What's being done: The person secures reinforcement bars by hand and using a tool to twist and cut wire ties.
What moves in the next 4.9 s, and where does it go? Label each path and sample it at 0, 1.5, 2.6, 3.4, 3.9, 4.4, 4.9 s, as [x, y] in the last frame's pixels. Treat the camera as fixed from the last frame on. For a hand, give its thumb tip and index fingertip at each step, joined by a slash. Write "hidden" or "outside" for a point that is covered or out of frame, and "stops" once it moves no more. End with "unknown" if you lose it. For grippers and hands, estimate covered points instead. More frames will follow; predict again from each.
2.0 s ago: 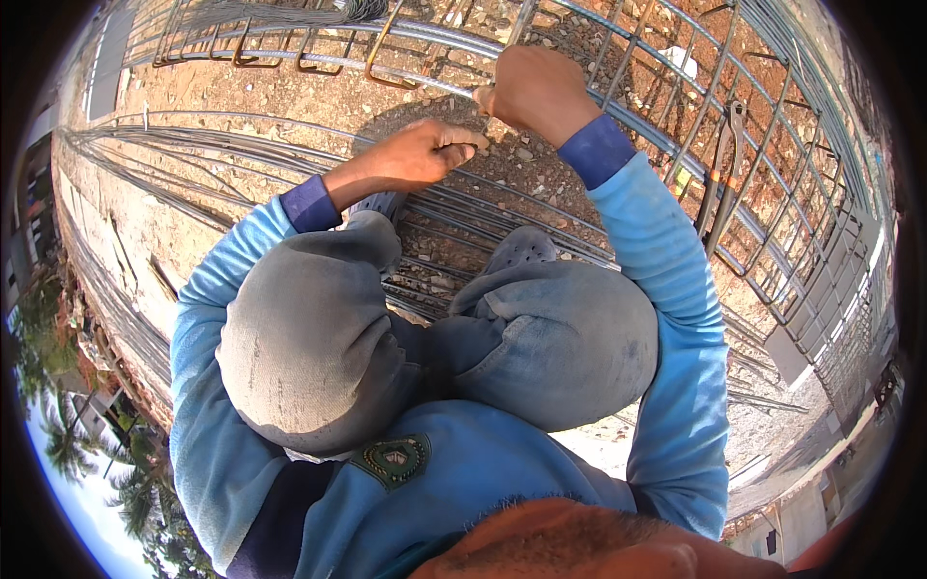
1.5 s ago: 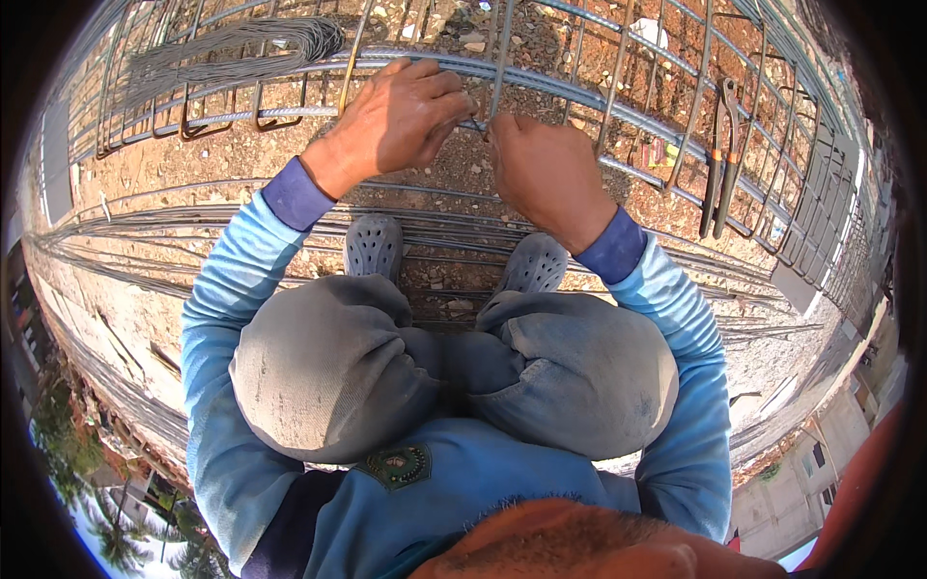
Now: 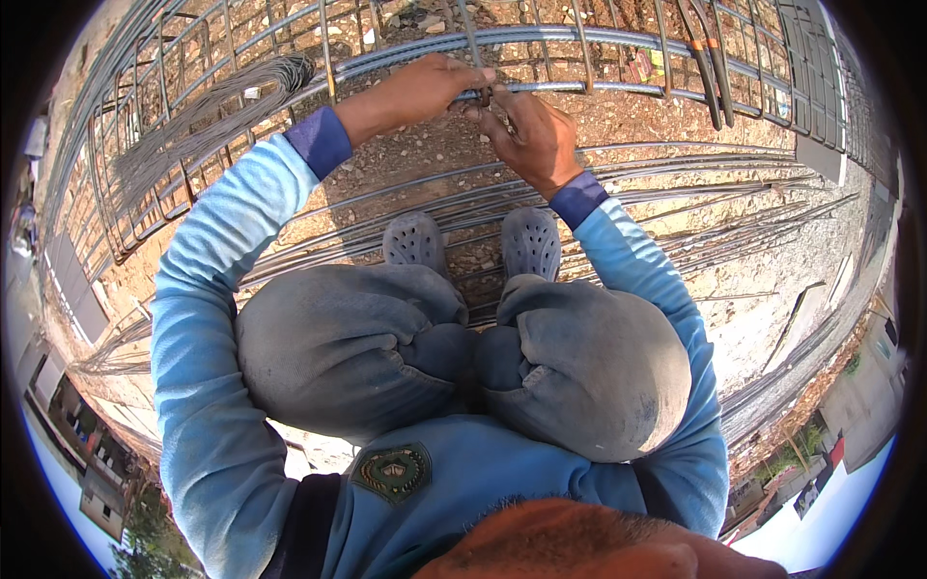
pincers with black and orange handles: [705, 55] [688, 31] [528, 192] [523, 196] [528, 191] [521, 172] [550, 179]
left hand: [484, 88]/[489, 86] [457, 166]/[440, 166] [523, 136]/[572, 133] [537, 124]/[541, 148] [552, 126]/[545, 151] [549, 125]/[537, 145] [568, 116]/[566, 152]
right hand: [480, 118]/[496, 104] [686, 70]/[711, 39] [557, 240]/[538, 232] [541, 232]/[537, 236] [514, 245]/[537, 235] [513, 200]/[524, 186] [553, 236]/[580, 219]

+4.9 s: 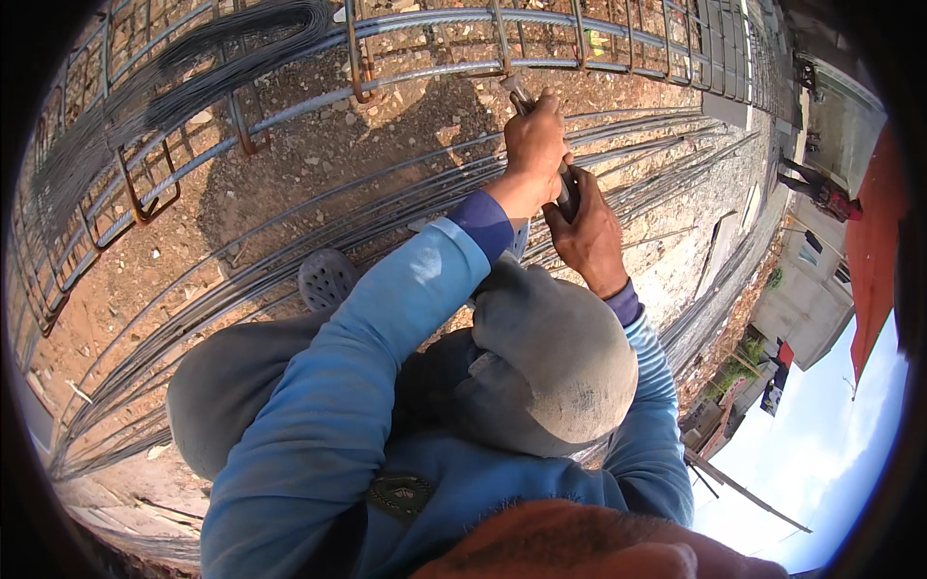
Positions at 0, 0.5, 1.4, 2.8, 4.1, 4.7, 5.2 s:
pincers with black and orange handles: [547, 149] [568, 145] [516, 144] [536, 141] [621, 19] stops
rusty rectangular rebar stirrup: [352, 48] [352, 48] [352, 48] [352, 48] [352, 48] [396, 19] [388, 17]
left hand: [562, 94]/[562, 125] [560, 71]/[574, 87] [545, 102]/[538, 119] [543, 101]/[540, 109] [362, 127]/[329, 90] [399, 92]/[390, 77] [412, 113]/[397, 105]
right hand: [550, 200]/[570, 182] [582, 188]/[591, 165] [508, 194]/[533, 172] [511, 193]/[509, 202] [584, 92]/[565, 69] [548, 94]/[536, 68] [438, 51]/[436, 49]

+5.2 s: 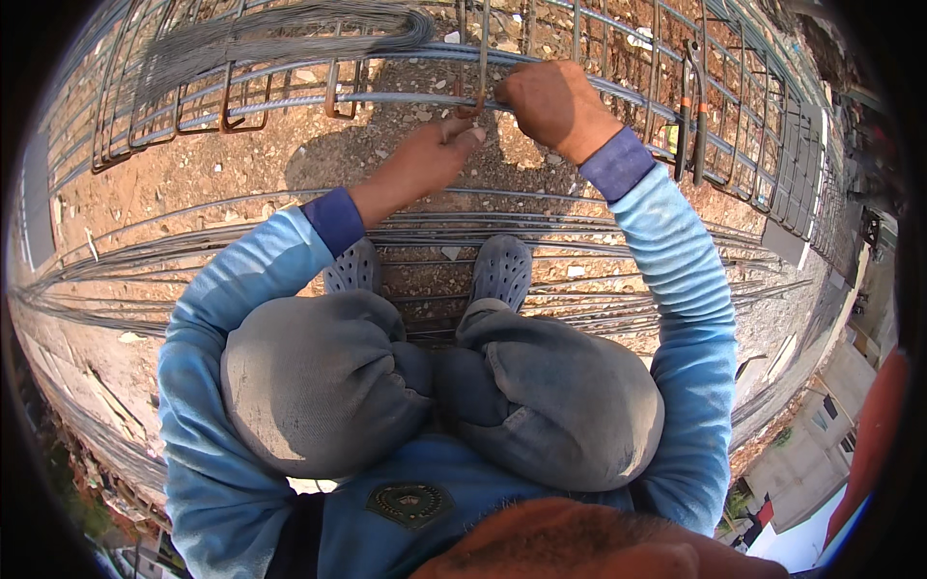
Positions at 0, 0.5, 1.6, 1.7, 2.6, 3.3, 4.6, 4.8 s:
pincers with black and orange handles: [692, 109] [692, 109] [692, 109] [692, 109] [692, 109] [692, 100] [484, 190] [478, 182]
left hand: [479, 140]/[471, 131] [467, 162]/[463, 159] [484, 99]/[449, 107] [485, 99]/[453, 105] [471, 90]/[443, 108] [479, 201]/[455, 167] [499, 160]/[510, 170] [504, 158]/[509, 171]
right hand: [519, 93]/[519, 92] [486, 97]/[506, 104] [470, 128]/[479, 116] [460, 133]/[475, 114] [489, 142]/[493, 135] [686, 126]/[703, 126] [464, 229]/[486, 210] [459, 213]/[475, 202]

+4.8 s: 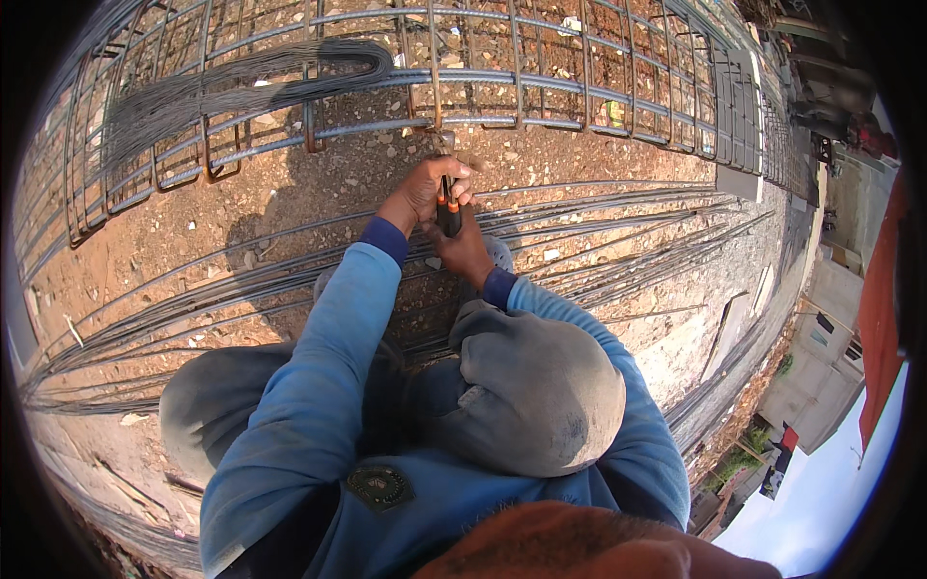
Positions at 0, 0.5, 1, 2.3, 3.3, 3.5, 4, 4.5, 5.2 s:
pincers with black and orange handles: [448, 191] [449, 189] [457, 203] [460, 186] [465, 191] [515, 185] [635, 214] [634, 90] [621, 111]
left hand: [467, 164]/[474, 175] [454, 150]/[456, 172] [460, 152]/[476, 173] [458, 144]/[479, 153] [476, 145]/[470, 177] [513, 135]/[532, 164] [657, 185]/[650, 181] [700, 65]/[706, 71] outside
right hand: [435, 225]/[448, 210] [447, 251]/[461, 223] [450, 249]/[457, 244] [467, 230]/[481, 214] [453, 256]/[468, 263] [496, 241]/[501, 226] [593, 235]/[582, 228] [618, 121]/[637, 118] outside

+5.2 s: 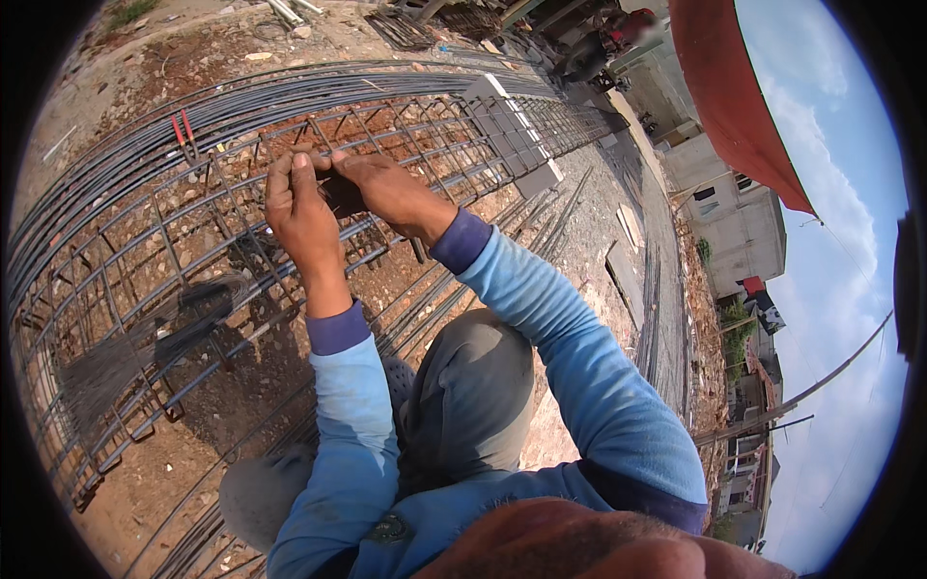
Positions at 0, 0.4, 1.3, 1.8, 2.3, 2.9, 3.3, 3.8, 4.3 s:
left hand: [299, 157]/[311, 150] [222, 167]/[234, 149] [305, 194]/[313, 203] [338, 216]/[326, 230] [330, 213]/[322, 231] [311, 213]/[324, 217] [300, 216]/[296, 226] [283, 209]/[277, 212] [281, 209]/[279, 208]
right hand: [342, 155]/[327, 173] [263, 183]/[250, 162] [338, 166]/[330, 168] [333, 185]/[321, 190] [319, 183]/[313, 182] [309, 193]/[307, 188] [294, 206]/[294, 202] [297, 206]/[296, 206] [298, 213]/[303, 208]

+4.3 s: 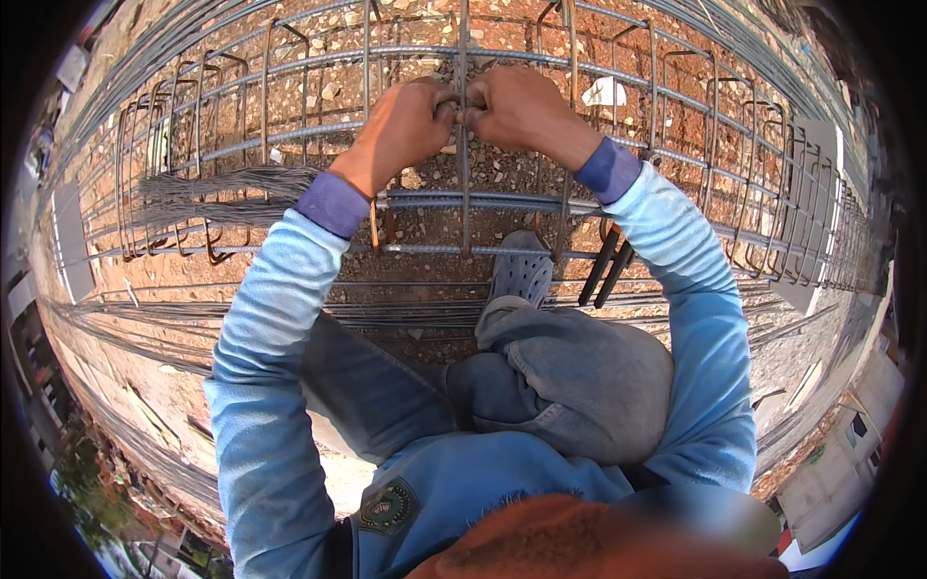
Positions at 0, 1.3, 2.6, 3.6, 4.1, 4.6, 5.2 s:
pincers with black and orange handles: [616, 243] [616, 243] [648, 215] [591, 34] [511, 76] [537, 117] [504, 64]
left hand: [448, 102]/[451, 97] [485, 114]/[507, 130] [504, 113]/[535, 145] [542, 112]/[558, 109] [549, 116]/[563, 107] [527, 111]/[553, 104] [505, 65]/[535, 63]
right hand: [468, 120]/[486, 115] [517, 148]/[518, 139] [640, 226]/[679, 214] [661, 55]/[627, 34] [570, 64]/[514, 41] [608, 105]/[569, 80] outside

